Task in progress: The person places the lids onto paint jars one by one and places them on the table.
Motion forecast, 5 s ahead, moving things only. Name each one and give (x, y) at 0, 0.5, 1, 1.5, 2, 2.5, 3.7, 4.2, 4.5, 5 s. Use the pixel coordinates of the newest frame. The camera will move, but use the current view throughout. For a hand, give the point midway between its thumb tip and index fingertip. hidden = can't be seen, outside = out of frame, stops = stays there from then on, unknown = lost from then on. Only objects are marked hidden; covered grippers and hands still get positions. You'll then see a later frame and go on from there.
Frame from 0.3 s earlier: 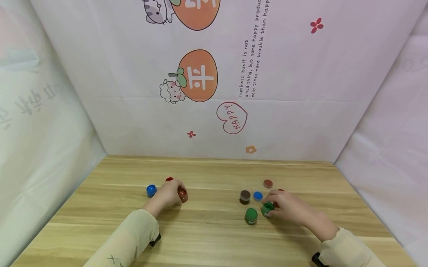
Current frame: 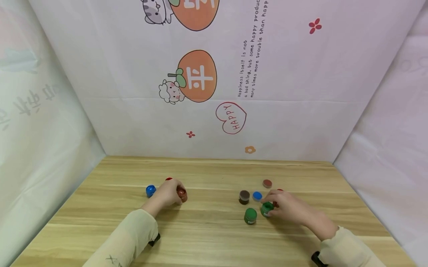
reddish-brown paint jar: (182, 195) (180, 193) (178, 193) (180, 192) (187, 195) (192, 195) (205, 197) (210, 199) (212, 200) (214, 202)
reddish-brown lid: (267, 183) (267, 183) (267, 183) (267, 183) (267, 182) (267, 182) (261, 180) (249, 182) (242, 184) (230, 188)
left hand: (187, 198) (185, 196) (184, 197) (186, 195) (193, 198) (197, 197) (210, 200) (215, 201) (216, 201) (219, 203)
right hand: (267, 209) (272, 195) (272, 185) (272, 183) (269, 186) (268, 185) (260, 182) (249, 185) (243, 188) (230, 192)

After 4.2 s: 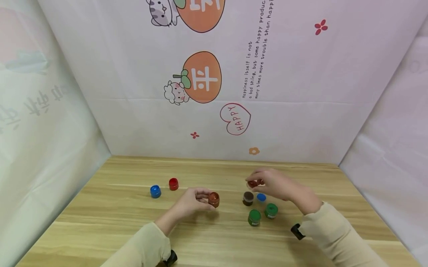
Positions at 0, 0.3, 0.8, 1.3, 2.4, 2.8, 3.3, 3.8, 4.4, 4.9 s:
reddish-brown paint jar: (213, 200) (216, 201) (218, 203) (220, 205) (220, 206) (222, 206) (223, 206) (222, 206) (223, 208) (224, 210)
reddish-brown lid: (253, 183) (246, 185) (233, 189) (224, 197) (222, 200) (223, 198) (223, 201) (224, 200) (224, 199) (226, 204)
left hand: (218, 201) (220, 202) (222, 204) (226, 206) (227, 206) (228, 203) (227, 205) (229, 205) (229, 205) (231, 208)
right hand: (253, 186) (247, 189) (234, 193) (227, 200) (223, 204) (226, 200) (224, 203) (225, 203) (223, 201) (228, 207)

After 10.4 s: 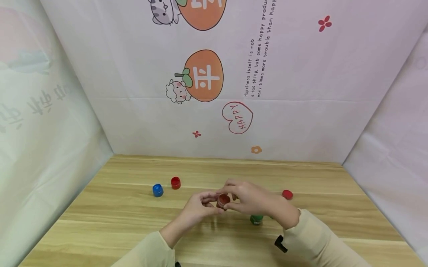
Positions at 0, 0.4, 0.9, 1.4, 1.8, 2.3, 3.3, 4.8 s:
reddish-brown paint jar: (223, 205) (220, 203) (221, 204) (220, 203) (220, 202) (226, 204) (232, 214) (231, 218)
reddish-brown lid: (223, 200) (221, 197) (223, 198) (221, 197) (221, 197) (227, 198) (233, 210) (232, 213)
left hand: (227, 204) (226, 202) (227, 201) (225, 200) (224, 201) (213, 200) (161, 180) (163, 191)
right hand: (224, 202) (223, 199) (223, 201) (222, 200) (221, 200) (228, 201) (235, 214) (235, 217)

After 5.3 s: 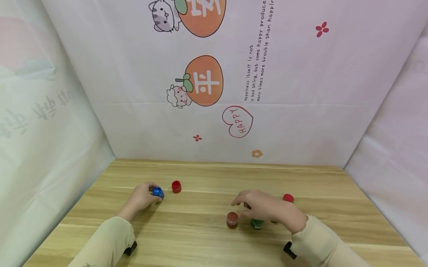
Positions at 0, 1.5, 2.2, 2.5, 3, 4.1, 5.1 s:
blue paint jar: (158, 194) (173, 192) (180, 194) (184, 195) (191, 198) (203, 200) (215, 205)
blue lid: hidden (264, 200) (264, 199) (264, 197) (264, 192) (231, 190) (219, 198)
left hand: (164, 194) (179, 193) (185, 196) (189, 196) (195, 199) (208, 200) (220, 205)
right hand: (240, 211) (265, 201) (264, 202) (265, 199) (264, 196) (233, 194) (220, 203)

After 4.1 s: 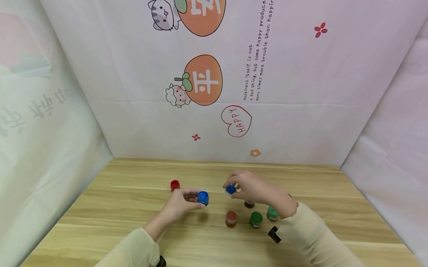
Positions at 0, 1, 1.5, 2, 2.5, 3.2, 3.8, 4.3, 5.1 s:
blue paint jar: (203, 199) (215, 204) (216, 205) (217, 204) (218, 204) (218, 204) (219, 205) stops
blue lid: (231, 189) (218, 197) (218, 198) stops
left hand: (207, 199) (219, 204) (221, 204) (222, 203) (223, 202) (222, 203) stops
right hand: (232, 194) (219, 202) (219, 202) (219, 202) (217, 198) (222, 202) (217, 199) (222, 205) (219, 201)

